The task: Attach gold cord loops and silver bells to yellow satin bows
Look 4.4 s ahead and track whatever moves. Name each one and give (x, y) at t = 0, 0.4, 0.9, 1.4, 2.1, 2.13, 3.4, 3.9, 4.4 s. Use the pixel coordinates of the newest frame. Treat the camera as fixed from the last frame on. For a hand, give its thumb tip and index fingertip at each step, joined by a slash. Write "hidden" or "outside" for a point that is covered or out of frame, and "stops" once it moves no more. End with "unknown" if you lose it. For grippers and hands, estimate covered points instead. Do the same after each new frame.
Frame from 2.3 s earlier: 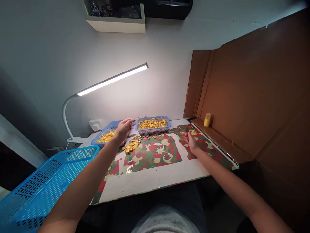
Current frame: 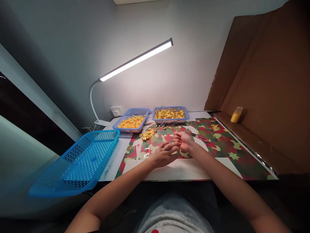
yellow satin bow: hidden hidden (152, 131) (165, 128) (171, 134) (171, 134) stops
sewing needle with thread: (175, 138) (174, 137) (173, 134) (173, 131) (175, 132) (176, 131) (171, 136) stops
left hand: (175, 154)/(176, 157) (177, 161)/(176, 163) (154, 131)/(154, 127) (166, 129)/(162, 130) (172, 136)/(168, 134) (171, 135)/(168, 134) (168, 137)/(169, 130) stops
right hand: (171, 131)/(167, 132) (170, 132)/(167, 133) (171, 132)/(169, 133) (172, 130)/(172, 134) (175, 130)/(173, 133) (176, 129)/(174, 132) (173, 137)/(170, 138) stops

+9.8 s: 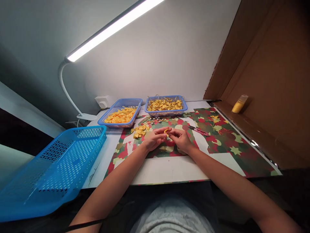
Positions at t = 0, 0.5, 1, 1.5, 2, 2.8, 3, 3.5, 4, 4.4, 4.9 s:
yellow satin bow: (167, 132) (167, 127) (165, 125) (163, 124) (167, 126) (167, 128) (168, 131) (168, 132) (167, 127) stops
sewing needle with thread: hidden hidden hidden hidden hidden hidden hidden (179, 121) (171, 129) (169, 134) (169, 135)
left hand: (167, 136)/(169, 128) (166, 130)/(169, 126) (165, 128)/(167, 125) (165, 129)/(168, 127) (167, 129)/(169, 126) (169, 132)/(172, 129) (171, 133)/(175, 131) (165, 136)/(173, 133) (153, 126)/(154, 124) (159, 128)/(160, 129) (167, 132)/(166, 130)
right hand: (168, 134)/(166, 136) (168, 132)/(166, 133) (168, 133)/(166, 136) (166, 132)/(165, 135) (169, 133)/(168, 137) (172, 131)/(169, 130) (170, 134)/(169, 136) (186, 116)/(186, 118) (172, 128)/(171, 131) (169, 133)/(168, 136) (170, 135)/(171, 140)

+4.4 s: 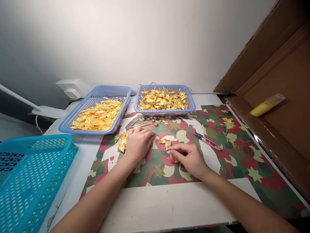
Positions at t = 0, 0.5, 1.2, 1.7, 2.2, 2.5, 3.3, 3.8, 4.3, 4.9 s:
yellow satin bow: (166, 143) (166, 143) (166, 143) (166, 143) (170, 148) stops
sewing needle with thread: (169, 150) (169, 151) (170, 152) (169, 149) (177, 152) (181, 151) (174, 146) (173, 149) stops
small silver bell: hidden (168, 149) (169, 150) (169, 153) (171, 156) (170, 150) (170, 152) hidden hidden (170, 154)
left hand: (154, 136)/(156, 136) (167, 149)/(165, 143) (168, 150)/(169, 148) (169, 153)/(169, 155) (166, 146)/(168, 143) (164, 145)/(164, 147) (170, 148)/(167, 148) (171, 149)/(167, 150) (171, 149)/(166, 151) (170, 150)/(165, 152)
right hand: (170, 150)/(168, 153) (170, 152)/(171, 160) (170, 152)/(170, 159) (168, 156)/(167, 152) (179, 150)/(175, 153) (185, 148)/(182, 155) (176, 144)/(175, 153) (174, 150)/(178, 161) stops

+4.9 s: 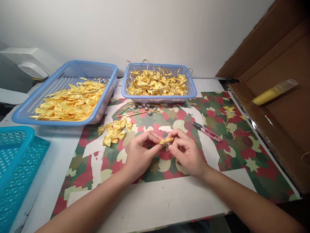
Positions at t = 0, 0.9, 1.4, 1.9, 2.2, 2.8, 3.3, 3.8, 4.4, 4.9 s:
yellow satin bow: (167, 140) (165, 141) (165, 147) (169, 139) (169, 145) (164, 153) (169, 153) (170, 162) (173, 156) (175, 152)
sewing needle with thread: (168, 144) (167, 144) (164, 143) (196, 131) (194, 128) (188, 130) (189, 128) (186, 136) (168, 120) hidden
small silver bell: (166, 148) hidden hidden (171, 141) (166, 144) hidden hidden hidden hidden hidden
left hand: (166, 144)/(160, 146) (164, 144)/(158, 147) (163, 148)/(163, 155) (162, 141)/(166, 141) (166, 144)/(167, 144) (170, 145)/(166, 147) (174, 156)/(168, 143) (176, 167)/(171, 165) (168, 161)/(168, 158) (169, 157)/(169, 154)
right hand: (170, 146)/(177, 157) (166, 148)/(170, 152) (168, 142)/(166, 145) (221, 116)/(218, 120) (204, 115)/(203, 118) (194, 118)/(195, 121) (197, 116)/(196, 121) (192, 117)/(194, 120) (165, 114)/(167, 117) (162, 110)/(160, 109)

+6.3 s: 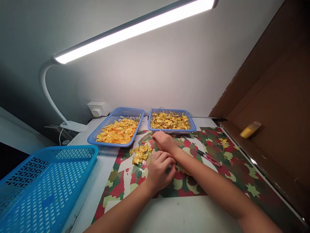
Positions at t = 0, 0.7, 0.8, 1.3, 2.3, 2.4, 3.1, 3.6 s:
gold cord piece: (149, 138) (156, 133) (156, 132) (173, 158) (177, 159) (176, 160) (177, 182) (178, 183)
left hand: (175, 164)/(176, 165) (166, 155)/(168, 153) (166, 155)/(167, 151) (173, 157)/(172, 160) (176, 159)/(177, 162) (177, 159)/(176, 162) (178, 166)/(180, 164) (177, 165)/(179, 164)
right hand: (154, 138)/(152, 140) (157, 133)/(154, 134) (159, 130)/(155, 131) (177, 157)/(175, 160) (184, 157)/(183, 159) (183, 158)/(183, 160) (181, 161)/(183, 163) (180, 163)/(183, 165)

